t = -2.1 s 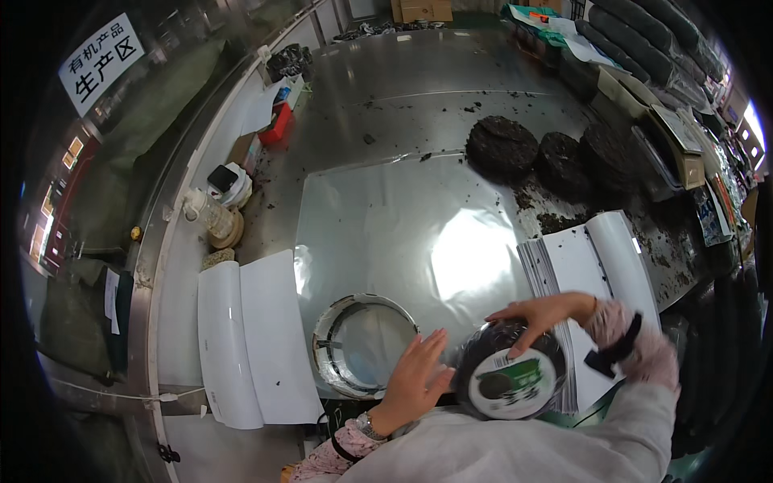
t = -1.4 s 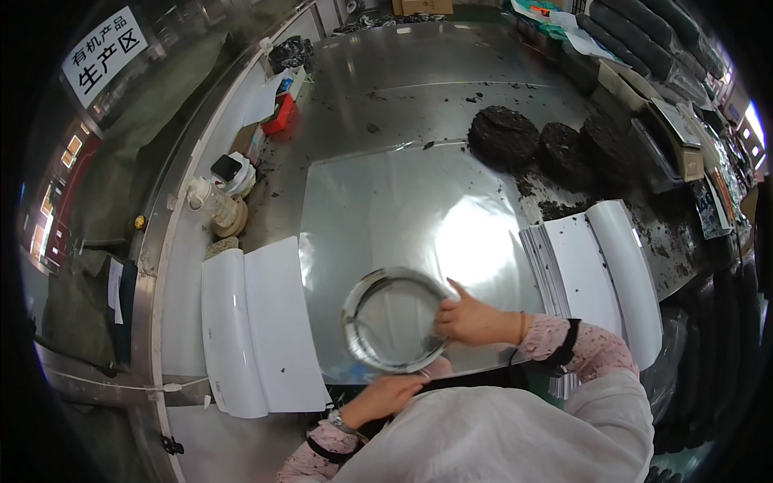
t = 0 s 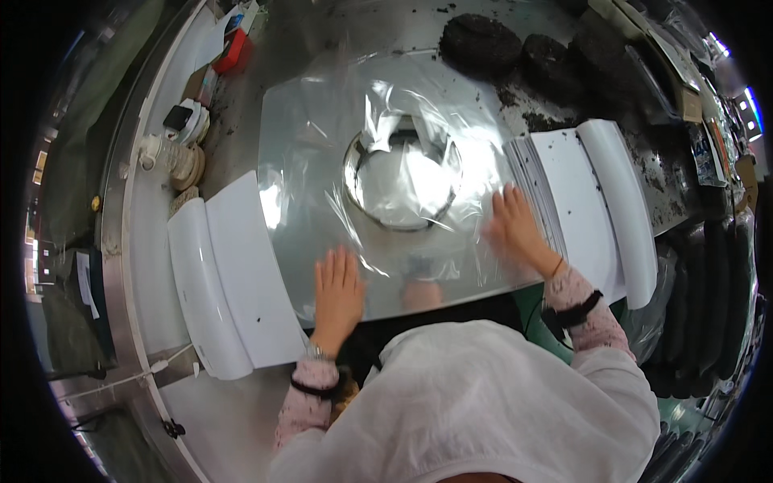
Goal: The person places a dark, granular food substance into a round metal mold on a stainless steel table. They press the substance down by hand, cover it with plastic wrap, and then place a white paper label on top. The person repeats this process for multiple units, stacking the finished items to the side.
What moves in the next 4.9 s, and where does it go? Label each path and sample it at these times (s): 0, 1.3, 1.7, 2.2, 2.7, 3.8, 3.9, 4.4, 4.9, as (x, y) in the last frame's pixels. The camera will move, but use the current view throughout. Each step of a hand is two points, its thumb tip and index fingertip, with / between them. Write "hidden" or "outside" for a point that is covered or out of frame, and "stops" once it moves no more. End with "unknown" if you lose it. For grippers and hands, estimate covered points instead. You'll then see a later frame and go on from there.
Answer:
clear plastic wrap sheet: (393, 187) (388, 164) (389, 165) (387, 172) (351, 214) (351, 214) (351, 214) (351, 214) (383, 149)
dark round seaweed cake: (481, 42) (470, 28) (471, 39) (465, 31) (387, 164) (409, 188) (415, 209) (417, 214) (417, 218)
left hand: (361, 283)/(350, 254) (303, 279)/(300, 265) (305, 268)/(306, 253) (301, 268)/(301, 250) (384, 198)/(355, 155) (456, 249)/(441, 203) (481, 303)/(486, 271) (488, 313)/(496, 300) (347, 175)/(342, 181)
right hand: (489, 229)/(498, 194) (470, 54)/(470, 31) (476, 64)/(470, 40) (488, 55)/(472, 27) (438, 199)/(402, 184) (432, 215)/(409, 173) (433, 235)/(415, 178) (434, 244)/(417, 182) (408, 244)/(393, 201)

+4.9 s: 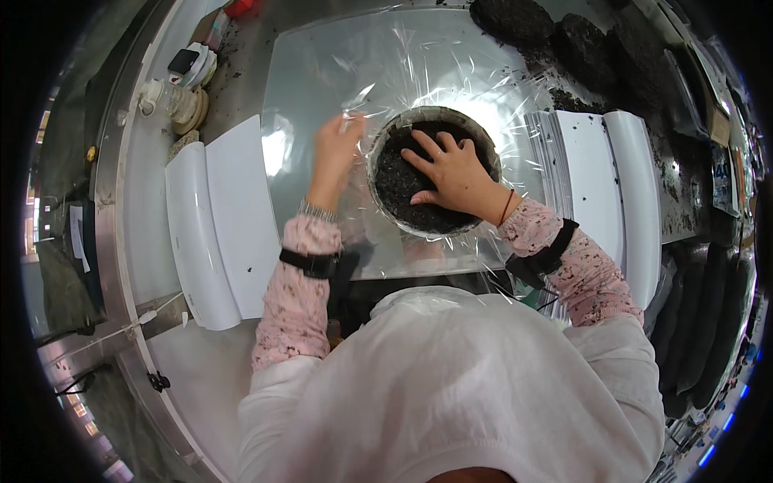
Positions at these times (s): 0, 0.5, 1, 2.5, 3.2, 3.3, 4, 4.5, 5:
clear plastic wrap sheet: (405, 97) (430, 264) stops
dark round seaweed cake: (512, 19) (512, 19) (512, 19) (426, 168) (522, 68) (480, 92) (421, 163) (428, 173) (429, 177)
left hand: (361, 120)/(355, 126) (381, 95)/(372, 92) (405, 105)/(396, 71) (355, 147)/(368, 137) (454, 161)/(446, 129) (355, 120)/(362, 99) (381, 153)/(351, 140) (411, 153)/(393, 105) (444, 202)/(438, 197)
right hand: (416, 202)/(407, 154) (414, 205)/(404, 155) (436, 145)/(428, 104) (490, 203)/(458, 177) (580, 119)/(567, 109) (557, 136)/(539, 130) (480, 145)/(489, 112) (459, 149)/(472, 131) (460, 150)/(477, 125)

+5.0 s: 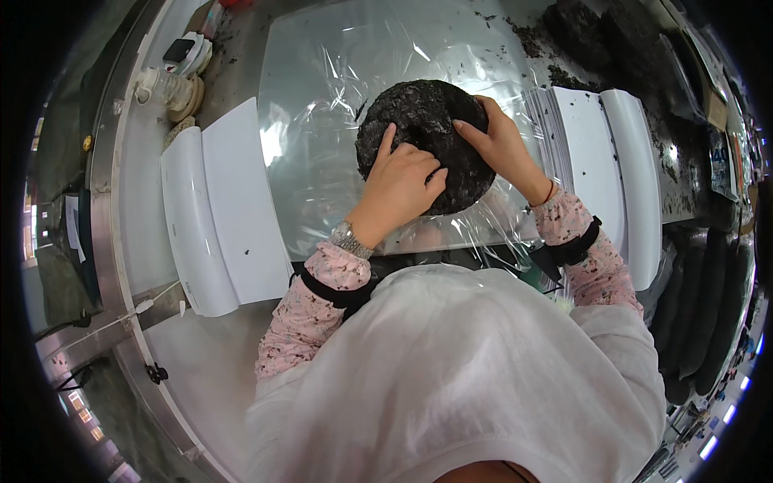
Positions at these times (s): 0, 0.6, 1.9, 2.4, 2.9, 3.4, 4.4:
clear plastic wrap sheet: (447, 229) (447, 229) (447, 229) (447, 229) (421, 233) (453, 167) (460, 148)
dark round seaweed cake: (426, 146) (424, 146) (425, 141) (423, 139) (441, 164) (447, 163) (448, 168)
left hand: (442, 175)/(435, 172) (434, 171)/(429, 169) (374, 264)/(364, 240) (475, 263)/(486, 251) (433, 231)/(363, 156) (445, 181)/(441, 149) (474, 195)/(459, 147)
right hand: (455, 123)/(472, 100) (420, 147)/(414, 130) (408, 176)/(389, 133) (404, 171)/(385, 129) (421, 200)/(402, 154) (451, 189)/(436, 177) (586, 162)/(567, 154)

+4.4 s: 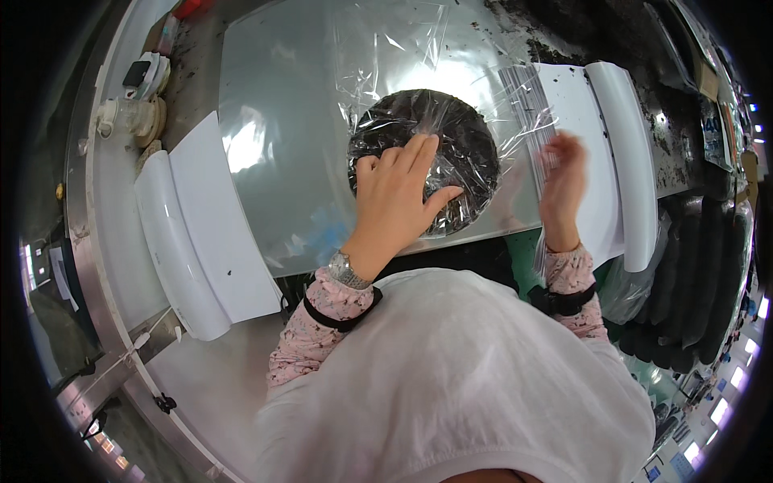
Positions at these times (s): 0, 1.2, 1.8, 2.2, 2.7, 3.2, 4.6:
clear plastic wrap sheet: (435, 139) (416, 149) (419, 149) (422, 157) (422, 157) (422, 157) hidden
round white paper label: hidden hidden hidden hidden (618, 90) (612, 89) (420, 163)
curled sheet of white labels: (626, 157) (626, 157) (626, 157) (626, 146) (630, 124) (627, 130) (630, 159)
left hand: (454, 190)/(433, 139) (426, 169)/(424, 130) (453, 191)/(445, 137) (447, 188)/(453, 150) unknown
right hand: (576, 142)/(554, 135) (427, 131)/(420, 118) (450, 91)/(434, 85) (644, 173)/(657, 173) (595, 111)/(599, 98) (596, 102)/(602, 90) (418, 170)/(418, 114)

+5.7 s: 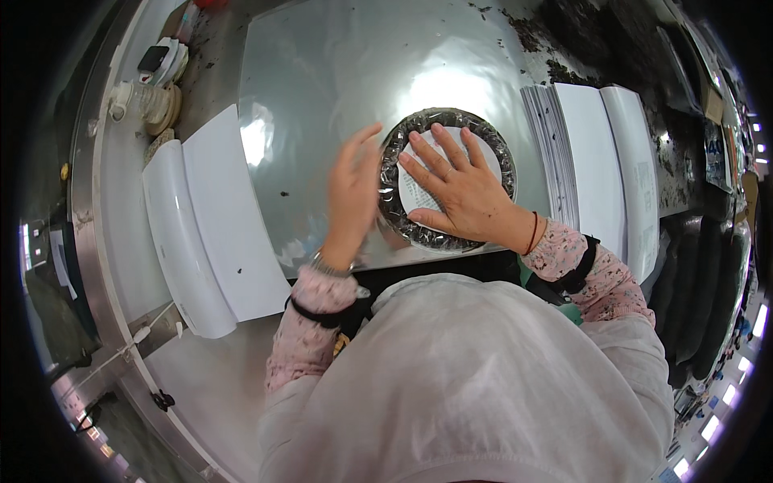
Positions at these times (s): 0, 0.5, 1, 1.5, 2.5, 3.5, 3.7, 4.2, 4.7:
round metal ring mold: hidden hidden (501, 178) (314, 207) (321, 197) stops
dark round seaweed cake: (446, 179) (446, 179) (436, 143) (455, 166) (461, 171) stops
round white paper label: (448, 179) (449, 180) (430, 149) (456, 166) hidden hidden hidden hidden hidden
left hand: (368, 147)/(382, 135) (391, 130)/(399, 128) (482, 187)/(496, 164) (254, 203)/(251, 197) (203, 188)/(194, 181) (184, 172)/(181, 171) stops
right hand: (412, 215)/(405, 156) (410, 218)/(400, 161) (431, 217)/(425, 166) (516, 149)/(497, 147) (480, 241)/(463, 196) stops

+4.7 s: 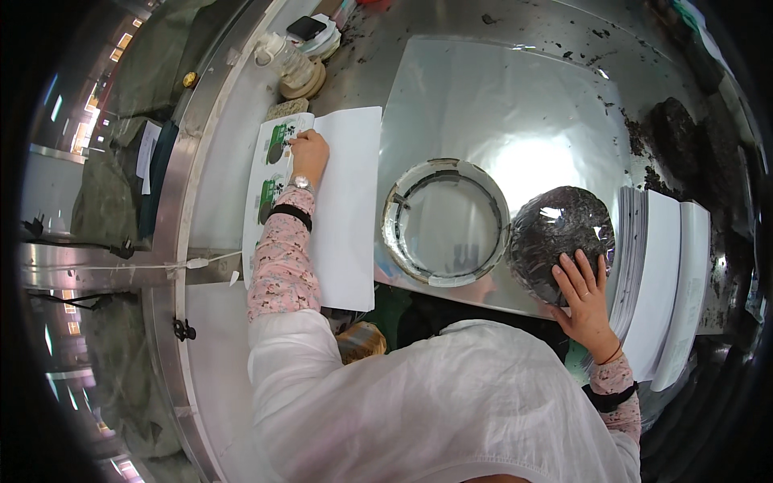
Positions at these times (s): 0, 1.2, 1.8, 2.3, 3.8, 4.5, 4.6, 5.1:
round metal ring mold: (446, 222) (446, 222) (446, 222) (446, 222) (505, 199) (509, 286) (498, 287) (518, 178)
round green printed label: (280, 142) (299, 177) (585, 246) (580, 243) hidden hidden hidden hidden
clear plastic wrap sheet: hidden (513, 158) (513, 158) (513, 158) (513, 158) (512, 186) stops
left hand: (304, 144)/(301, 137) (293, 191)/(297, 183) (549, 288)/(568, 269) (563, 288)/(570, 255) (473, 282)/(470, 269) (469, 245)/(469, 240) (480, 201)/(482, 196) (451, 234)/(451, 199)

